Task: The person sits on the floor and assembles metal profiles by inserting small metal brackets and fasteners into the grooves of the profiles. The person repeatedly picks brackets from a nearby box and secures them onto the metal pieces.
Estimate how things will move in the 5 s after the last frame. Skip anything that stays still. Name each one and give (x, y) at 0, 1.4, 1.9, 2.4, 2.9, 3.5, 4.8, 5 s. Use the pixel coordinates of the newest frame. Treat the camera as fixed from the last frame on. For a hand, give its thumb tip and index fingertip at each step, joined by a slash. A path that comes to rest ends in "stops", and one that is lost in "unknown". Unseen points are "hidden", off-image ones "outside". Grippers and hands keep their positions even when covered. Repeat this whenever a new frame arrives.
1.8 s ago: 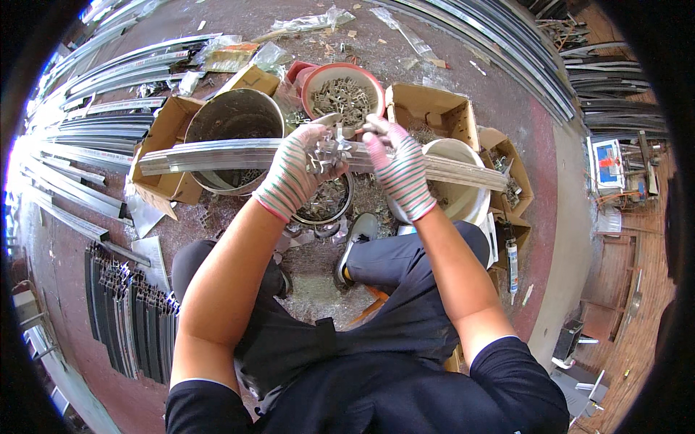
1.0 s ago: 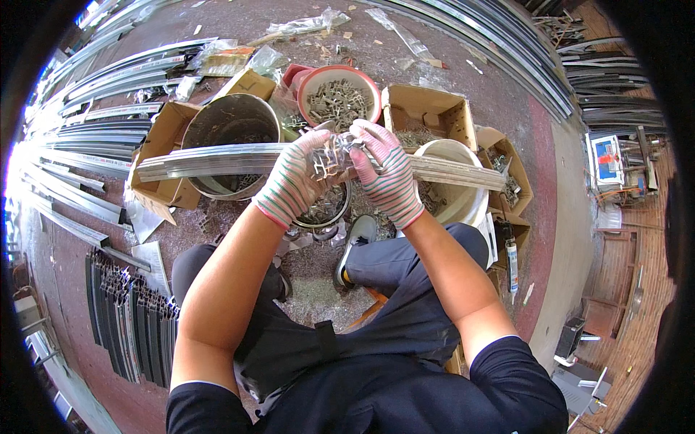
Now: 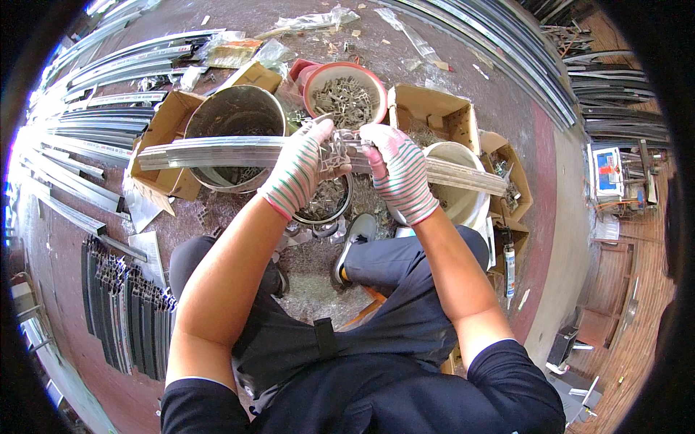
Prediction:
handful of small metal brackets: (340, 150) (344, 145) (349, 147) (341, 150) (336, 150) (310, 137) (307, 128) (309, 126)
left hand: (329, 125)/(336, 124) (331, 125)/(335, 111) (325, 124)/(332, 116) (323, 131)/(324, 122) (310, 126)/(309, 121) (300, 113)/(299, 110) (297, 110)/(296, 104) (298, 109)/(296, 104)
right hand: (367, 148)/(365, 135) (351, 154)/(351, 141) (367, 149)/(363, 141) (360, 154)/(357, 142) (364, 152)/(362, 138) (423, 133)/(422, 124) (420, 147)/(420, 147) (413, 156)/(412, 153)

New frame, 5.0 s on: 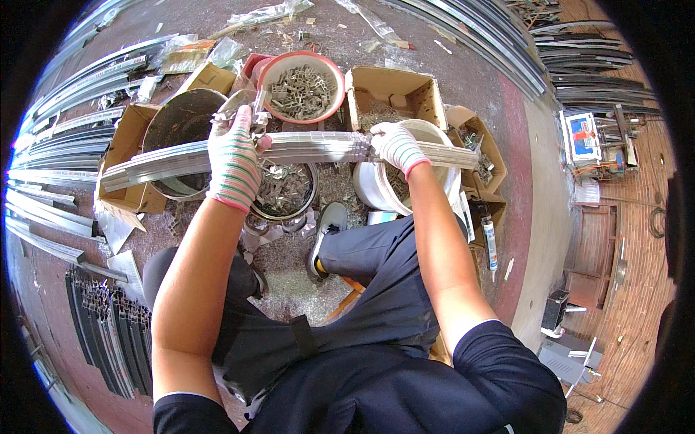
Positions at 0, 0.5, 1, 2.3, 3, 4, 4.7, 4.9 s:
handful of small metal brackets: (258, 123) (260, 123) (289, 141) (237, 126) (252, 128) (316, 139) (299, 135) (295, 138)
left hand: (245, 107)/(244, 102) (248, 108)/(246, 100) (277, 120)/(286, 111) (201, 101)/(242, 96) (250, 96)/(264, 97) (328, 137)/(318, 142) (315, 114)/(314, 123) (310, 110)/(309, 119)
right hand: (374, 138)/(373, 136) (370, 146)/(358, 136) (349, 113)/(341, 111) (292, 215)/(298, 211) (295, 195)/(286, 181) (338, 143)/(332, 130) (375, 136)/(373, 134) (379, 138)/(374, 132)

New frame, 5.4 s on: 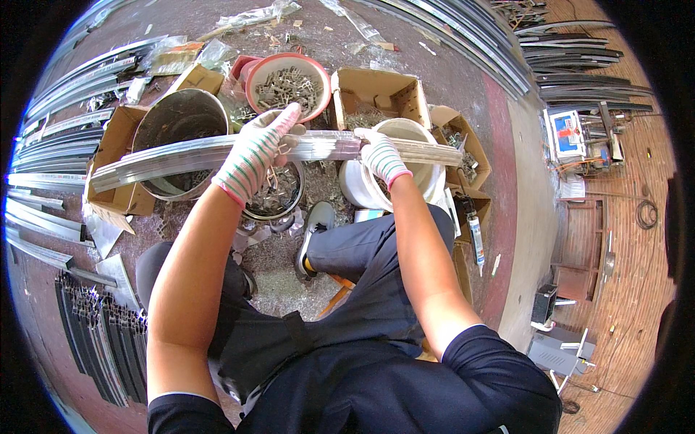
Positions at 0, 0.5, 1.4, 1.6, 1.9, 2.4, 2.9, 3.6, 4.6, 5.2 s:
handful of small metal brackets: (285, 135) (286, 139) (432, 158) hidden hidden hidden hidden hidden hidden hidden
left hand: (296, 105)/(297, 116) (258, 94)/(288, 103) (249, 91)/(254, 98) (216, 93)/(227, 99) (183, 115)/(196, 118) (141, 149)/(149, 149) (232, 161)/(221, 159) (220, 124)/(249, 131) (279, 128)/(286, 125) (300, 144)/(296, 141)
right hand: (367, 146)/(358, 134) (282, 170)/(299, 132) (426, 165)/(418, 161) (471, 236)/(471, 234) (420, 294)/(420, 295) (406, 292)/(406, 287) (415, 288)/(419, 279) (472, 193)/(470, 187) (294, 157)/(295, 141) (292, 168)/(303, 137)

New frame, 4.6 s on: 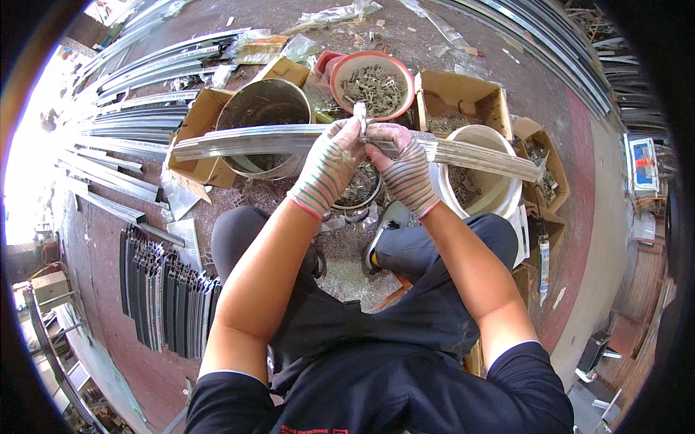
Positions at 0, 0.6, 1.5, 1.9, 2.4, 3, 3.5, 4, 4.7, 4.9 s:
left hand: (354, 121)/(362, 119) (374, 138)/(372, 135) (351, 120)/(353, 118) (351, 119)/(354, 117) (347, 118)/(350, 115) (341, 120)/(343, 117) (336, 123)/(339, 119) stops
right hand: (368, 151)/(370, 135) (365, 160)/(377, 132) (438, 142)/(440, 151) (440, 149)/(436, 147) (434, 153)/(435, 148) (420, 165)/(424, 132) (420, 158)/(421, 135) (427, 148)/(429, 140) (427, 161)/(426, 130) (427, 160)/(426, 134)

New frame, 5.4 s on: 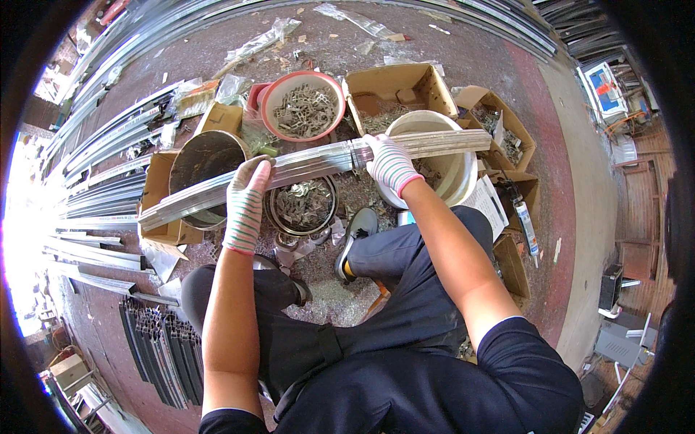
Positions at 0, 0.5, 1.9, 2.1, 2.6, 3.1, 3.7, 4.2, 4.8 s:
left hand: (263, 164)/(266, 158) (264, 165)/(267, 158) (267, 166)/(271, 159) (269, 167)/(272, 160) (272, 167)/(276, 161) (275, 167)/(277, 161) (274, 168)/(278, 162) (275, 163)/(276, 173) (238, 157)/(236, 149)
right hand: (375, 158)/(370, 142) (365, 151)/(366, 138) (371, 152)/(369, 130) (355, 180)/(352, 159) (356, 183)/(356, 152) (358, 178)/(364, 148) (362, 171)/(373, 143) (372, 133)/(366, 127) (505, 295)/(506, 292)

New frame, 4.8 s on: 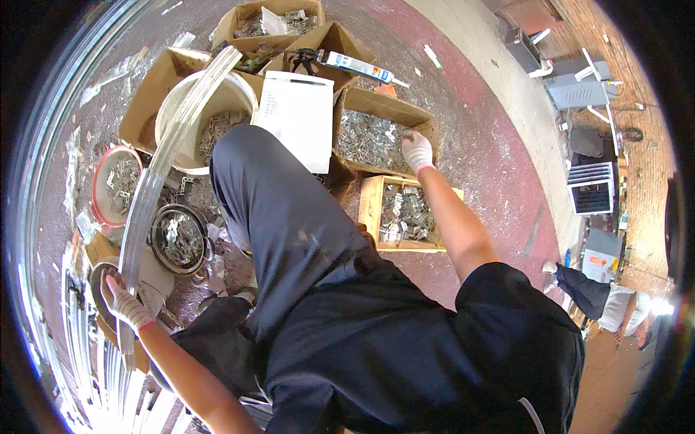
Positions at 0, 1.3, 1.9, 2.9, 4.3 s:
tangled bunch of shiny metal clips: hidden hidden (378, 139) (201, 107) (92, 259)
left hand: (108, 277)/(105, 272) (121, 388)/(126, 386) (109, 362)/(112, 357) (119, 216)/(122, 184) (77, 267)/(76, 248)
right hand: (400, 138)/(402, 133) (364, 157)/(362, 138) (373, 139)/(382, 122) (214, 128)/(189, 80) (108, 255)/(80, 239)

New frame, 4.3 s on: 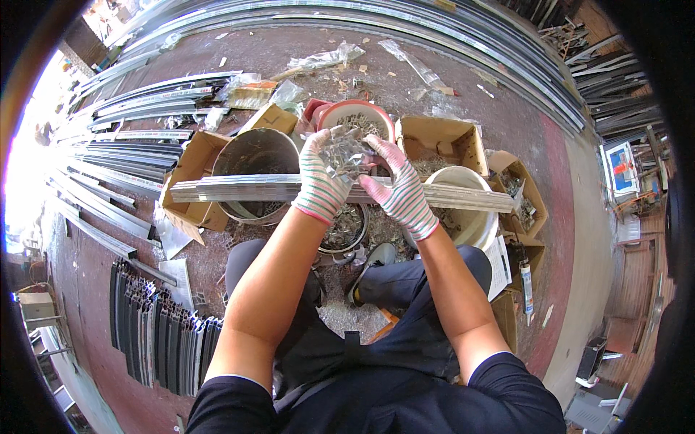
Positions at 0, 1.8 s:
tangled bunch of shiny metal clips: (346, 155) (364, 183)
left hand: (324, 130)/(343, 125) (351, 151)/(371, 157)
right hand: (364, 182)/(371, 139) (384, 175)/(375, 155)

